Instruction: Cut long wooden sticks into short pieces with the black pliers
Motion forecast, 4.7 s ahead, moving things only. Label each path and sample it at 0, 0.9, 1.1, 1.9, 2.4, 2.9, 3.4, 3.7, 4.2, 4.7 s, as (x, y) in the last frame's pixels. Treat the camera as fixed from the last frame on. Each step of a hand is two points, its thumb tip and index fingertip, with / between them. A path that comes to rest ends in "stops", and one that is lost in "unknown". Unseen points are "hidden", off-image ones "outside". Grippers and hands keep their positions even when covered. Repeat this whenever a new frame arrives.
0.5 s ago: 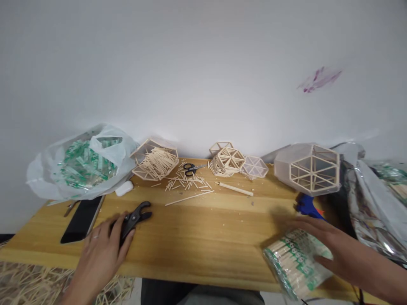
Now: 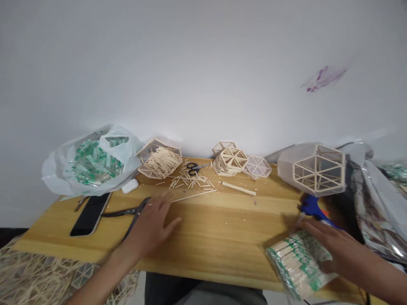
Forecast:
long thin wooden stick: (193, 196) hidden hidden (211, 170) (85, 138) hidden hidden hidden hidden hidden
bunch of short wooden offcuts: (191, 181) (198, 180) (197, 180) (198, 177) (184, 183) (184, 183) (184, 183) (186, 184) (189, 187) (196, 188)
left hand: (175, 214)/(175, 194) (192, 185)/(197, 183) (192, 186)/(197, 184) (196, 182)/(200, 185) (93, 143)/(93, 153) (119, 142)/(113, 146) (149, 191)/(144, 196) (185, 194)/(171, 181) (188, 191)/(182, 177) (200, 195)/(192, 176)
right hand: (329, 256)/(294, 226) (208, 213)/(205, 216) (199, 217)/(196, 220) (204, 211)/(203, 216) (204, 209)/(201, 213) (203, 211)/(202, 216) (209, 199)/(206, 202) (202, 193)/(201, 178) (201, 190)/(194, 179) (208, 191)/(200, 180)

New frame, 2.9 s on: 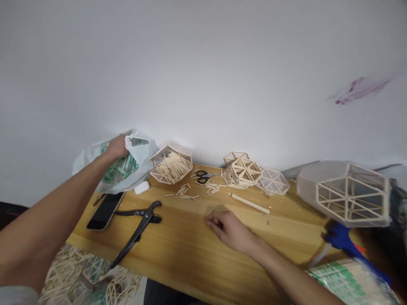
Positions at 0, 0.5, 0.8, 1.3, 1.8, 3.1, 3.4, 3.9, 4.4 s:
bunch of short wooden offcuts: (191, 191) (191, 191) (194, 192) (198, 195) (205, 197) (206, 195) (207, 195) (198, 201) (198, 201)
left hand: (137, 145)/(131, 149) (159, 195)/(154, 200) (193, 202)/(180, 187) (196, 200)/(191, 184) (208, 205)/(201, 184) (201, 197)/(206, 194) (202, 198)/(209, 195) (167, 175)/(164, 182) (117, 152)/(115, 152)
right hand: (210, 223)/(208, 228) (216, 211)/(214, 213) (210, 203)/(210, 188) (209, 200)/(203, 187) (217, 203)/(209, 190) (226, 200)/(222, 205) (226, 200)/(222, 205) (227, 199)/(225, 205) (226, 201)/(221, 204)

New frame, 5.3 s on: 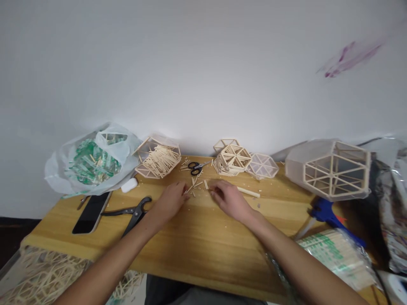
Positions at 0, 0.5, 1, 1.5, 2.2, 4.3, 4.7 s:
bunch of short wooden offcuts: (193, 187) (190, 189) (182, 190) (57, 151) hidden hidden hidden
left hand: (187, 194)/(186, 193) (183, 194)/(186, 195) (181, 192)/(182, 192) (76, 151)/(69, 148) (174, 196)/(174, 200) (149, 172)/(148, 172) unknown
right hand: (213, 192)/(210, 192) (213, 193)/(210, 194) (213, 191)/(212, 196) (212, 191)/(211, 197) (205, 194)/(202, 196) (214, 191)/(209, 193) (213, 191)/(209, 195)

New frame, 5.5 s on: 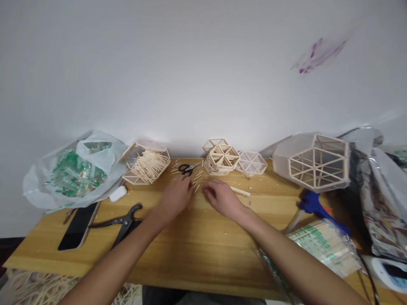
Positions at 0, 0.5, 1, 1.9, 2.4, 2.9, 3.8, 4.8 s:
left hand: (192, 188)/(190, 187) (196, 187)/(195, 188) (194, 177)/(194, 179) (197, 176)/(200, 176) (182, 180)/(184, 183) (52, 174)/(45, 182) (173, 177)/(177, 177) (151, 195)/(155, 199)

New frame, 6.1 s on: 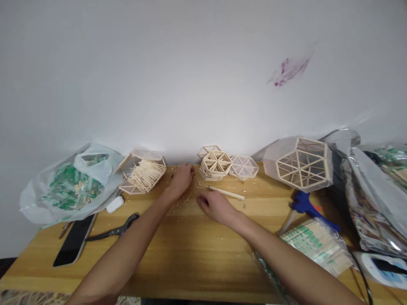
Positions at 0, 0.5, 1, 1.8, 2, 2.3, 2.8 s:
left hand: (193, 171)/(194, 172) (193, 176)/(194, 178) (199, 184)/(202, 185) (46, 170)/(49, 174) (63, 169)/(66, 167) (157, 201)/(165, 193) (179, 182)/(179, 175)
right hand: (201, 200)/(199, 205) (200, 201)/(199, 207) (200, 202)/(199, 207) (200, 204)/(200, 208) (200, 205)/(200, 206) (205, 193)/(204, 196) (236, 205)/(234, 202)

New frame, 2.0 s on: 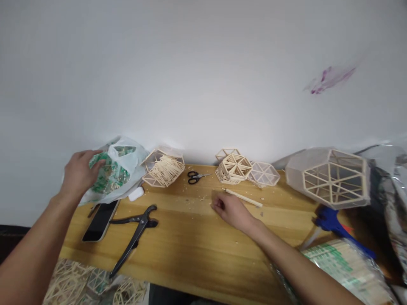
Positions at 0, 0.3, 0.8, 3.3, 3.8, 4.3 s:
thick strip of joined wooden sticks: (244, 198) (242, 197) (241, 195) (237, 192) (265, 190) (261, 198)
left hand: (102, 156)/(103, 155) (177, 196)/(184, 189) (196, 181)/(196, 174) unknown
right hand: (216, 205)/(216, 207) (223, 195)/(221, 197) (255, 210)/(252, 208) (249, 204)/(244, 198) (275, 204)/(267, 196) (269, 210)/(267, 211)

